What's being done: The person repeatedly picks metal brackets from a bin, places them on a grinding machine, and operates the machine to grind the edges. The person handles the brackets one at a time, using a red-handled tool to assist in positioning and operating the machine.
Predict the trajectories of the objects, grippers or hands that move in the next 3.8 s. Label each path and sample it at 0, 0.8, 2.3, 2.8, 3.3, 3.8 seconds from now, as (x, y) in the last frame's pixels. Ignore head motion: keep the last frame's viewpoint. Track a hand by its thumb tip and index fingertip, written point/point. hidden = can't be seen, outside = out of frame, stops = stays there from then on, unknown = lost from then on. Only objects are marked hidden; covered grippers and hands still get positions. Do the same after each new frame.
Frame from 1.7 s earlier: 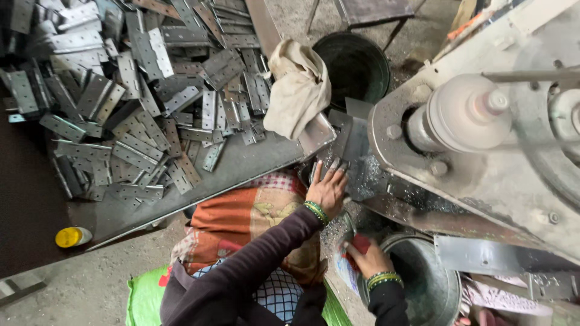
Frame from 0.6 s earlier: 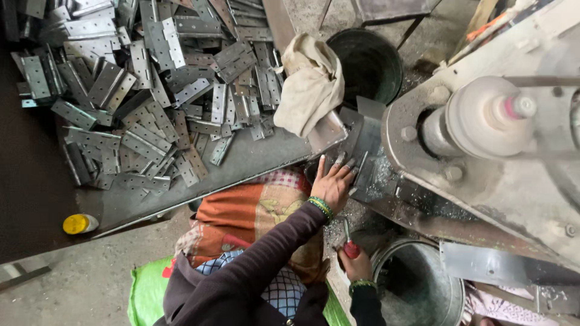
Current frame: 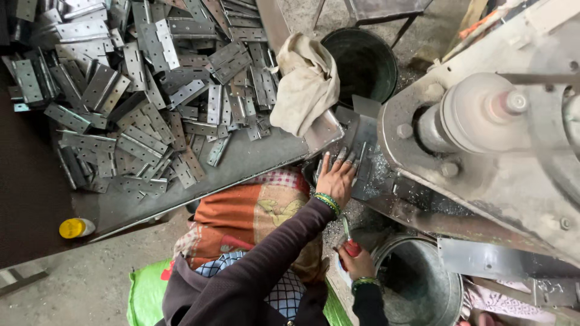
small steel hinge bracket: (362, 157) (363, 147) (354, 188) (358, 173) (358, 165) (357, 166)
left hand: (347, 182)/(353, 164) (351, 173)/(357, 154) (339, 199)/(350, 193) (359, 204)/(360, 183) (352, 189)/(350, 169) (342, 192)/(349, 171)

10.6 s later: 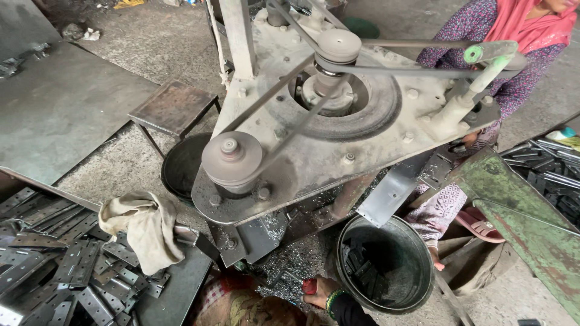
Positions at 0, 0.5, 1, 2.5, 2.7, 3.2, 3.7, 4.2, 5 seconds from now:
red-handled metal crank: (309, 286) (310, 286) (314, 284) (315, 275) (313, 276) (312, 280) (317, 276) (318, 281) (318, 281)
small steel hinge bracket: hidden hidden (254, 239) (263, 235) (258, 236) (257, 235) (257, 230) (256, 229) (252, 222)
right hand: (302, 298)/(310, 285) (299, 298)/(305, 283) (306, 295)/(312, 287) (306, 288)/(317, 279) (306, 290)/(317, 279) (304, 294)/(313, 287) (309, 290)/(320, 278) (307, 293)/(319, 287) (309, 292)/(318, 280)

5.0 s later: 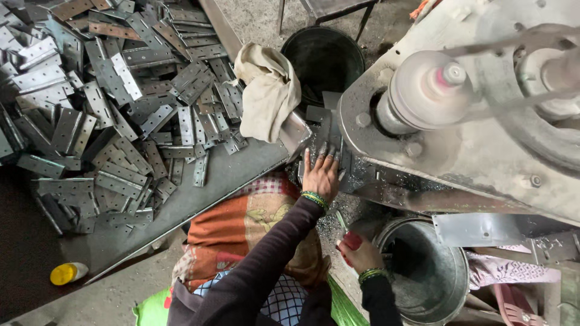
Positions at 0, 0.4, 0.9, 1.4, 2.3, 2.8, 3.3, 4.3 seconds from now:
small steel hinge bracket: (341, 154) (341, 152) (341, 151) (339, 143) (335, 138) (329, 164) (324, 189) (339, 160)
left hand: (335, 174)/(335, 158) (332, 174)/(333, 157) (330, 175)/(331, 159) (332, 162)/(335, 144) (331, 155)/(337, 136) (334, 158)/(327, 146) (314, 188)/(330, 177) (336, 178)/(333, 155)

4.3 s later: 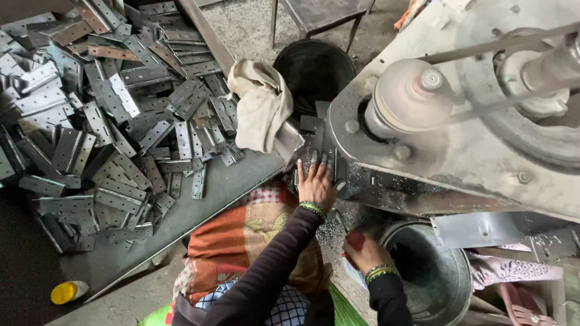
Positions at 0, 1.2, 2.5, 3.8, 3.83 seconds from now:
red-handled metal crank: (354, 241) (354, 246) (346, 249) stops
small steel hinge bracket: (335, 167) (335, 168) (335, 151) stops
left hand: (333, 185)/(329, 162) (329, 198)/(328, 177) (326, 178)/(328, 158) (329, 181)/(328, 166) (329, 183)/(328, 168)
right hand: (343, 246)/(361, 243) (338, 249)/(350, 245) (334, 248)/(344, 241) (330, 247)/(340, 246) (330, 247)/(339, 249)

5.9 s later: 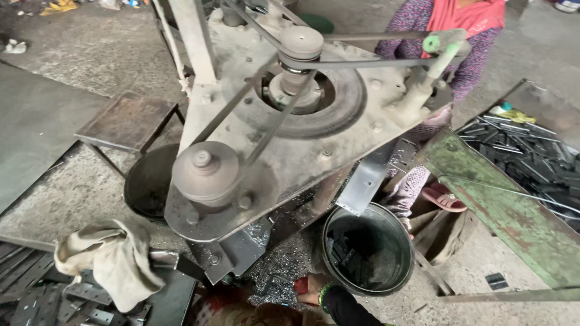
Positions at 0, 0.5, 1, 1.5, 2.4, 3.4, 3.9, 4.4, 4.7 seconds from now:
red-handled metal crank: (301, 285) (299, 287) (302, 285) (308, 279) (308, 276) (302, 291) (299, 301) stops
right hand: (295, 301)/(303, 288) (296, 302)/(306, 284) (296, 299)/(305, 284) (301, 294)/(307, 286) (291, 295)/(290, 284) (245, 314)/(242, 293) outside outside outside

